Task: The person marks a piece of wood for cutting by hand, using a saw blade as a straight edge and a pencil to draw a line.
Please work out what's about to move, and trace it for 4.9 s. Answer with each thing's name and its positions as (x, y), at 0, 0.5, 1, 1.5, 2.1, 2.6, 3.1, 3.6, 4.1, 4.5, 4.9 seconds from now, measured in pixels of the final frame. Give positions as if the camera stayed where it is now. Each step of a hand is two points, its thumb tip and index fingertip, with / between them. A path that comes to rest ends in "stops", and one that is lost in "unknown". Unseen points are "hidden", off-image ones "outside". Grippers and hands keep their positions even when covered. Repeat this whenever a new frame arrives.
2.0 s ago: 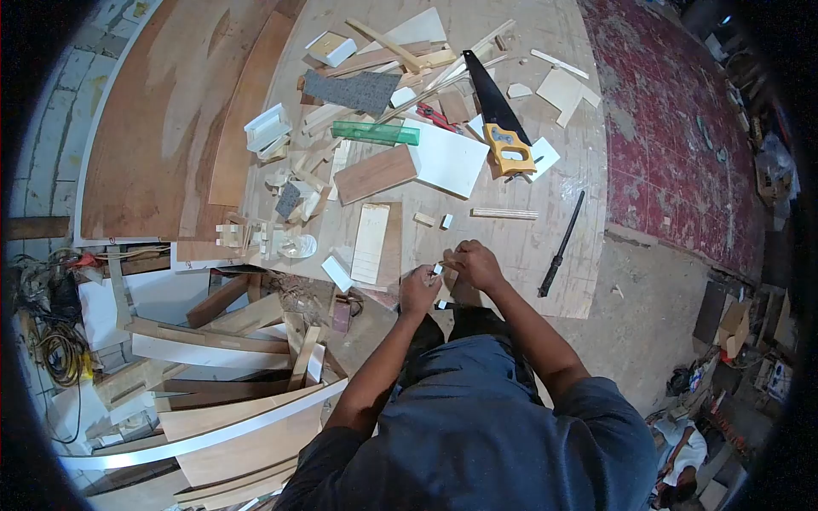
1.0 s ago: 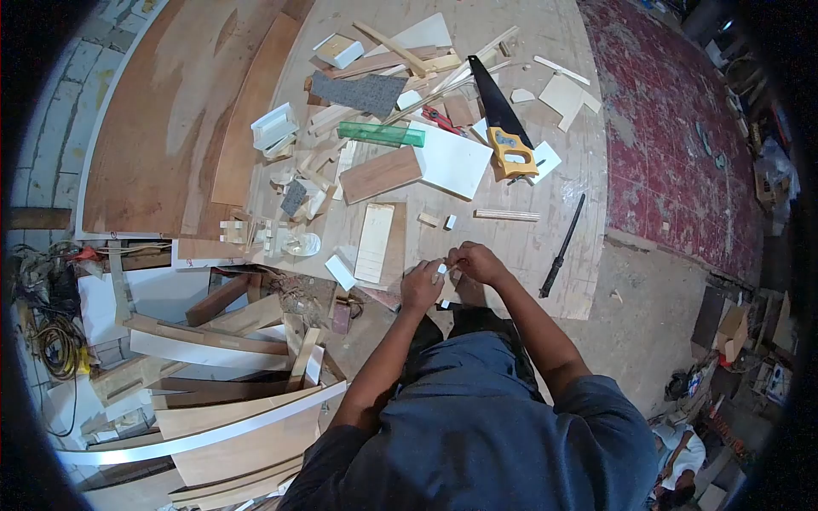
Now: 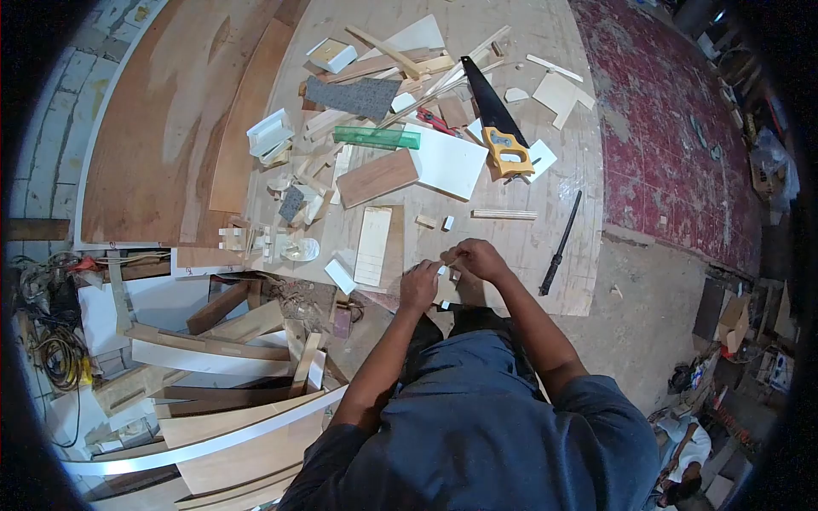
small thin metal blade: hidden hidden hidden (459, 248) (471, 268) (440, 280) (438, 280) (438, 280) hidden hidden hidden
left hand: (436, 276)/(440, 263) (436, 275)/(440, 261) (432, 280)/(440, 261) (434, 282)/(438, 261) (436, 289)/(428, 270) (428, 294)/(419, 266) stops
right hand: (461, 259)/(457, 254) (461, 259)/(459, 253) (463, 258)/(460, 251) (466, 255)/(463, 247) (479, 276)/(478, 269) (451, 288)/(449, 281) (445, 286)/(445, 281) (447, 288)/(444, 280) stops

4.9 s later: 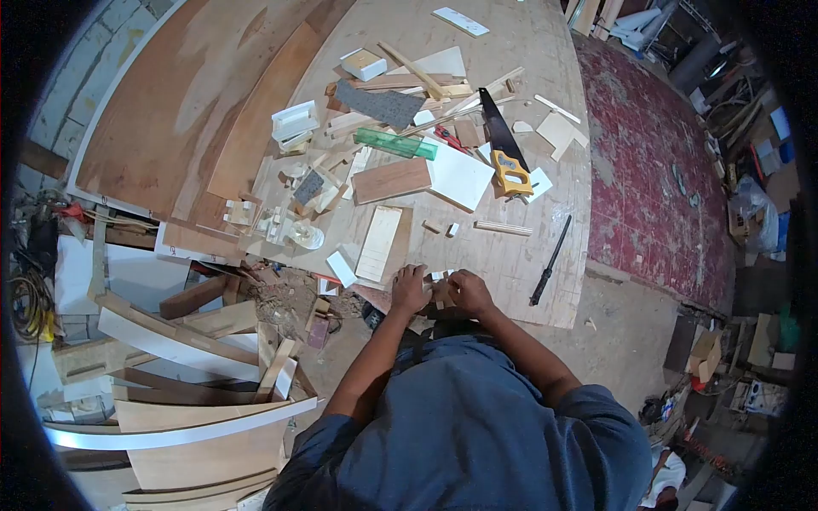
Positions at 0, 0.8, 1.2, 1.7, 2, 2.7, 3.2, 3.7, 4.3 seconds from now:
small wooden table model with white-tipped legs: (440, 289) (442, 288) (444, 288) (437, 282) (445, 271) (377, 226) (285, 187) (288, 125) (280, 119)
small thin metal blade: hidden (496, 305) (488, 301) (495, 256) stops
left hand: (429, 290)/(424, 265) (426, 293)/(423, 266) (418, 273)/(420, 267) (388, 271)/(387, 274) (366, 277)/(372, 279) (288, 288)/(292, 291) (234, 268)/(239, 268) (239, 270)/(234, 265) (230, 298)/(224, 294)
right hand: (452, 289)/(450, 281) (493, 311)/(496, 306) (487, 309)/(488, 306) (425, 281)/(469, 262) (435, 278)/(469, 248) (377, 237)/(391, 179) (283, 203)/(288, 146) (290, 130)/(277, 96) (282, 123)/(266, 96)

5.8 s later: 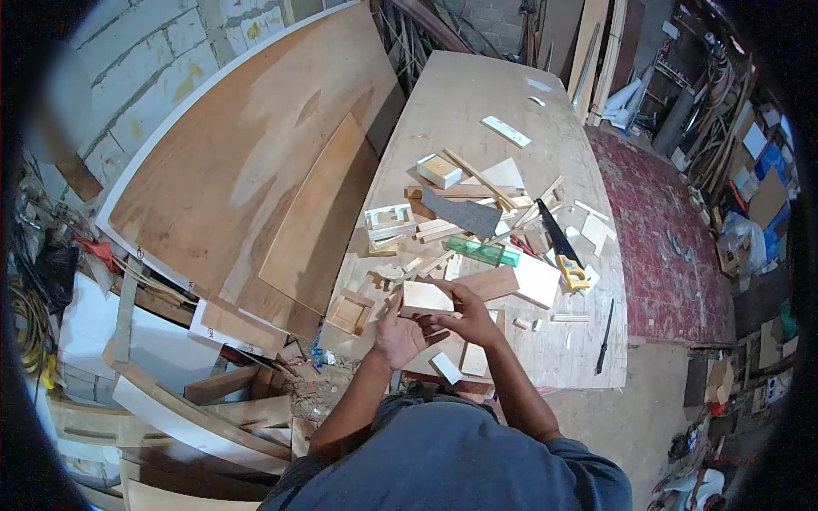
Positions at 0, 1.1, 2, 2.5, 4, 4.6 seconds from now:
pale wooden table model with block legs: (427, 299) (564, 350) (594, 390) (561, 379) (458, 327) (364, 253)
left hand: (391, 294)/(431, 294) (535, 364)/(551, 341) (568, 411)/(570, 367) (530, 396)/(539, 352) (443, 336)/(446, 313) (345, 252)/(354, 255)
right hand: (435, 321)/(436, 280) (564, 359)/(573, 335) (594, 395)/(602, 388) (562, 395)/(571, 354) (479, 326)/(478, 317) (479, 324)/(480, 314)

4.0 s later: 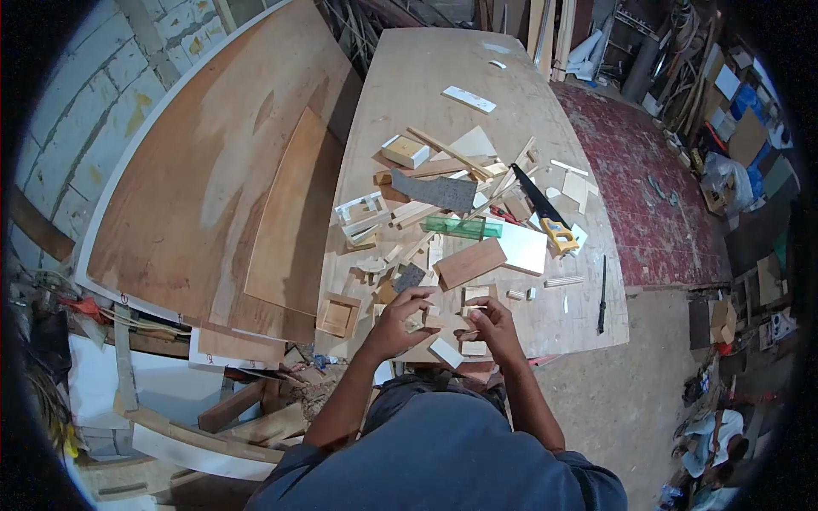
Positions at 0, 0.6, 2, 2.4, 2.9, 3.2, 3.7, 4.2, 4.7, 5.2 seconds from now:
pale wooden table model with block legs: (447, 319) (340, 254) (310, 235) (270, 315) (273, 377) (276, 360) (332, 312) (337, 318) hidden hidden
brown square wooden tray model: (337, 316) (337, 316) (337, 316) (337, 316) (335, 319) (336, 303) (395, 307) (366, 302) (333, 318) (335, 317)
left hand: (434, 331)/(433, 306) (321, 256)/(331, 257) (294, 243)/(301, 246) (261, 328)/(270, 328) (267, 392)/(273, 389) (270, 374)/(275, 372) (321, 319)/(328, 331) (327, 324)/(333, 329) (320, 338)/(325, 340) (303, 340)/(303, 342)
right hand: (469, 313)/(468, 303) (470, 309)/(470, 298) (488, 310)/(486, 304) (388, 309)/(387, 303) (354, 305)/(360, 309) (359, 284)/(362, 286) (418, 286)/(420, 278) (390, 284)/(392, 285) (354, 309)/(355, 312) (375, 312)/(375, 307)

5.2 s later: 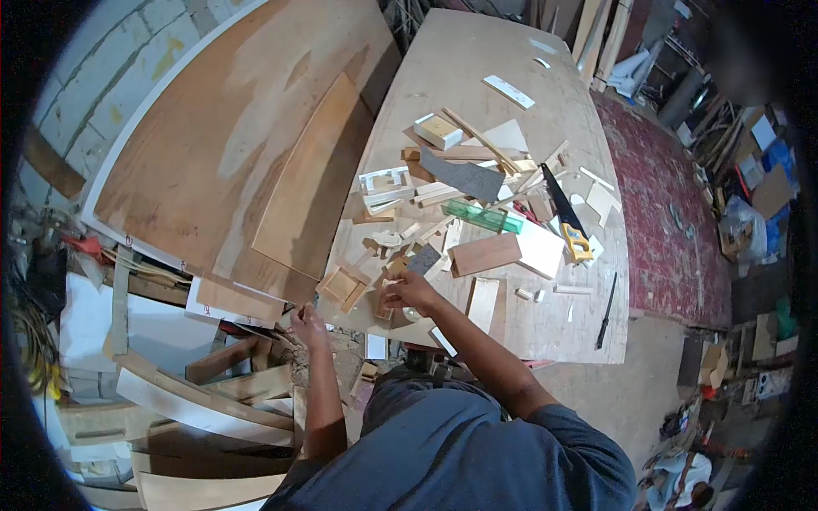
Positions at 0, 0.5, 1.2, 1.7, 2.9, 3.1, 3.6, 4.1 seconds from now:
left hand: (306, 304)/(306, 307) (412, 283)/(421, 292) (494, 348)/(489, 346) (492, 333)/(477, 311) (484, 328)/(469, 300) (482, 332)/(468, 304) (486, 310)/(482, 302) (493, 305)/(488, 292)
right hand: (385, 287)/(385, 282) (541, 342)/(540, 354) (597, 369)/(600, 360) (583, 350)/(593, 326) (583, 338)/(588, 337) (593, 333)/(596, 336) stops

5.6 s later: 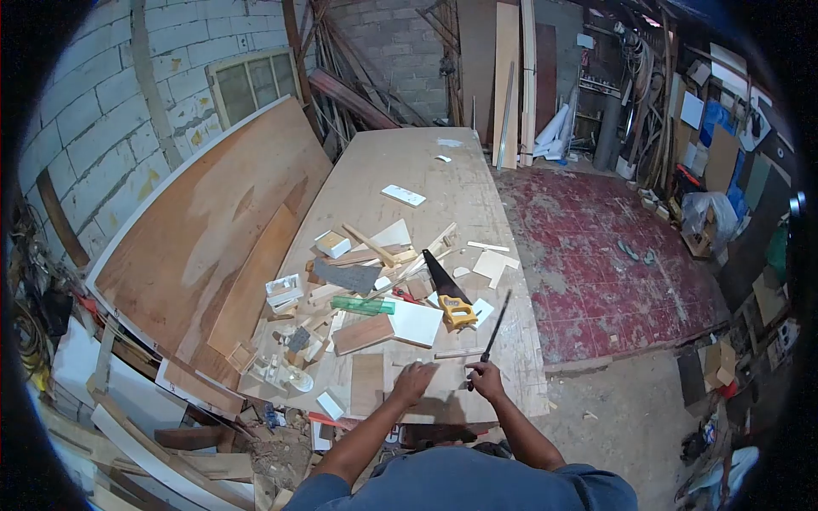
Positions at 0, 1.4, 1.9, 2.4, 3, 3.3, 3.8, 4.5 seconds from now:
pale rectangular plank with pencil lines: (437, 378) (472, 384) (476, 396) (466, 383) stops
long black-handled file: (491, 341) (515, 342) (515, 337) (498, 326) (495, 328) (494, 332) (496, 331) (488, 324)
left hand: (426, 384)/(436, 363) (457, 407)/(449, 380) (469, 416)/(458, 392) (455, 393)/(443, 367) (408, 390)/(372, 366) (421, 373)/(378, 357) stops
right hand: (472, 374)/(467, 369) (510, 372)/(511, 371) (520, 366)/(516, 358) (503, 361)/(496, 345) (503, 363)/(495, 345) (501, 366)/(495, 346) (502, 365)/(496, 347) (479, 354)/(483, 330)

